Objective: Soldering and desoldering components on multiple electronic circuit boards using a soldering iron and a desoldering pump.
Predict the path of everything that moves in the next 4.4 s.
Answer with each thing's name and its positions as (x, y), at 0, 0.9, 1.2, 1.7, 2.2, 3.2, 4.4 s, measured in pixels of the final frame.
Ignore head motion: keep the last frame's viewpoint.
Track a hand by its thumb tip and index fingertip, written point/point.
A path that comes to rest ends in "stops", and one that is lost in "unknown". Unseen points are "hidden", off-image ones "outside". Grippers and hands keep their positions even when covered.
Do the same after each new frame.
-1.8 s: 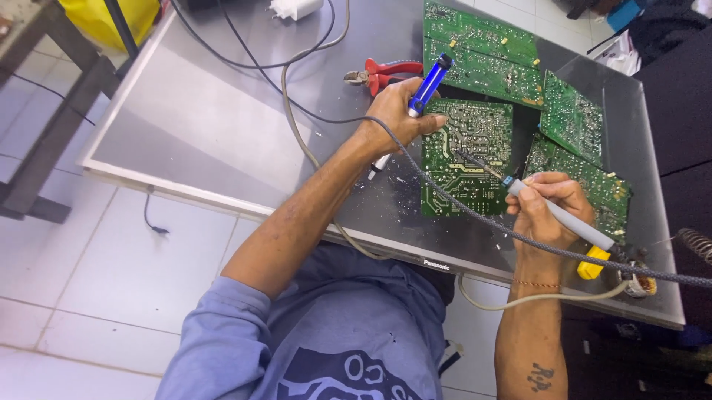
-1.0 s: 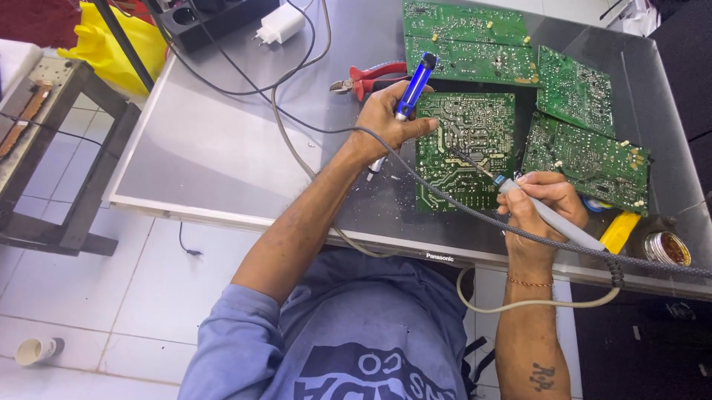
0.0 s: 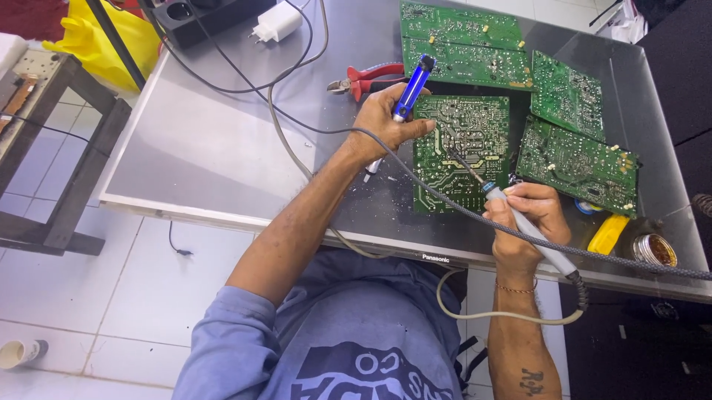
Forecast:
gray soldering iron: (515, 216) (473, 233) (471, 233) (472, 235) (472, 234) (471, 236) (483, 232)
right hand: (490, 196)/(502, 205) (456, 211)/(465, 219) (454, 212)/(463, 218) (457, 214)/(467, 221) (457, 211)/(467, 220) (458, 212)/(464, 221) (469, 207)/(475, 218)

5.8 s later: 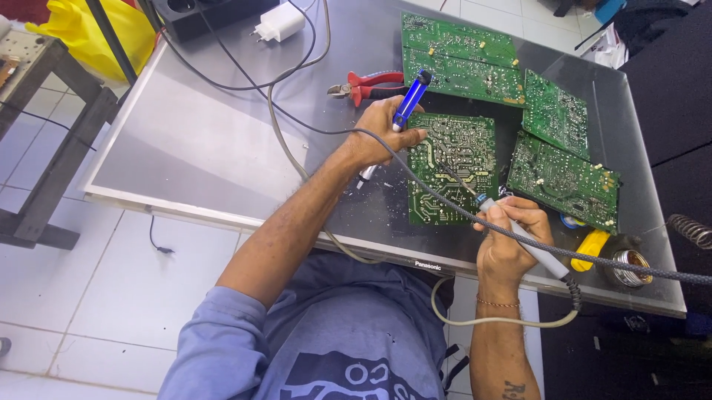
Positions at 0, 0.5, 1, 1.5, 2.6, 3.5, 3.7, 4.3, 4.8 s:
gray soldering iron: (511, 227) (527, 184) (523, 179) (522, 179) (524, 181) (525, 187) (524, 186) (513, 198) (511, 201)
left hand: (424, 137)/(424, 114) (417, 141)/(417, 123) (412, 145)/(409, 129) (412, 143)/(408, 128) (413, 143)/(409, 128) (415, 143)/(410, 127) (419, 143)/(415, 124) stops
right hand: (494, 204)/(505, 213) (509, 171)/(518, 176) (505, 167)/(510, 175) (506, 168)/(511, 178) (510, 159)/(513, 180) (506, 167)/(510, 180) (507, 170)/(511, 180) (489, 184)/(498, 185) (493, 186)/(500, 188)

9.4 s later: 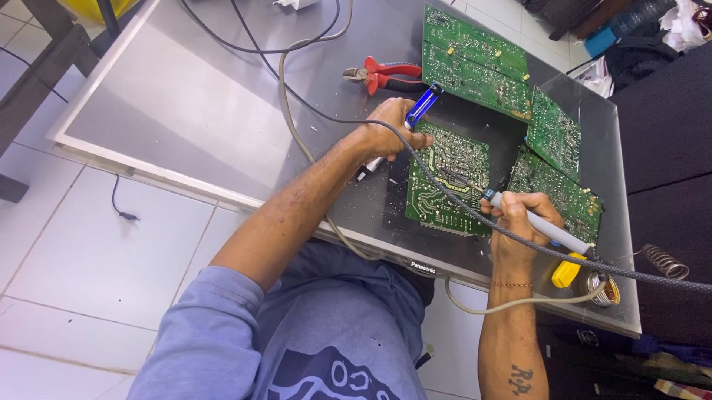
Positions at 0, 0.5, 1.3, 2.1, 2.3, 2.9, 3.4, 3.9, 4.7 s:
gray soldering iron: (520, 213) (520, 213) (521, 214) (514, 219) (501, 229) (513, 222) stops
right hand: (507, 191)/(508, 202) (508, 190)/(508, 204) (506, 191)/(508, 205) (499, 196)/(499, 206) (488, 202)/(491, 211) (498, 199)/(500, 211) (498, 198)/(499, 207) stops

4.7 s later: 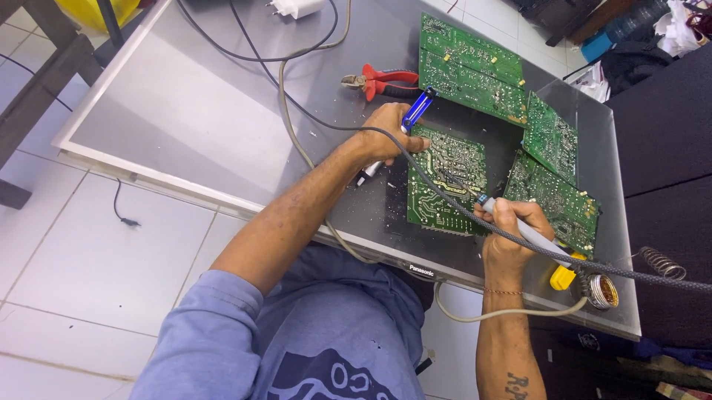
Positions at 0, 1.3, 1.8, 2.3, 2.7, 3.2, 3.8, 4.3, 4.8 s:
gray soldering iron: (513, 222) (514, 221) (514, 219) (512, 224) (519, 220) (519, 219) (515, 220) (531, 207) (525, 196)
right hand: (499, 197)/(497, 207) (501, 197)/(500, 208) (503, 196)/(502, 206) (497, 198)/(497, 207) (508, 198)/(508, 207) (508, 197)/(508, 206) (503, 199)/(504, 209) (507, 188)/(509, 197) (500, 175)/(503, 181)

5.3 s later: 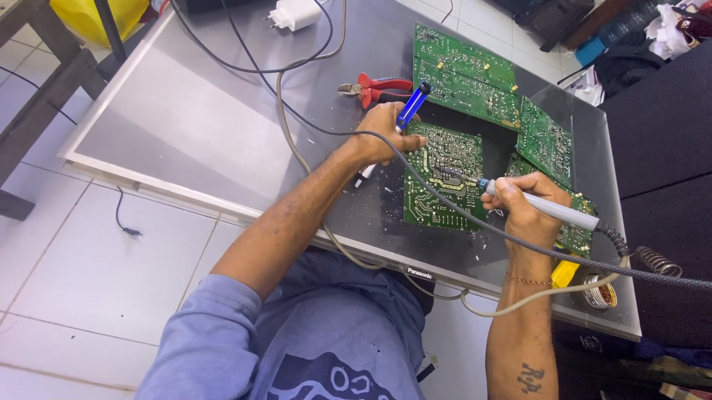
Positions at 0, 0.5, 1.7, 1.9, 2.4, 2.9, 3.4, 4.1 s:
gray soldering iron: (520, 197) (517, 205) (532, 203) (534, 207) (535, 209) (539, 208) (537, 203) (524, 227)
blue desoldering pump: (394, 133) (394, 133) (389, 136) (391, 139) (384, 129) (382, 118) (376, 140) (376, 154)
left hand: (420, 148)/(418, 127) (423, 152)/(418, 130) (412, 148)/(406, 132) (426, 142)/(399, 127) (415, 125)/(391, 123) (408, 98)/(405, 97) (412, 145)/(394, 136) (415, 154)/(386, 154)
right hand: (499, 178)/(503, 184) (498, 187)/(501, 189) (522, 182)/(522, 189) (527, 186)/(524, 191) (528, 187)/(528, 192) (527, 191)/(527, 194) (529, 184)/(532, 184) (512, 208)/(508, 213)

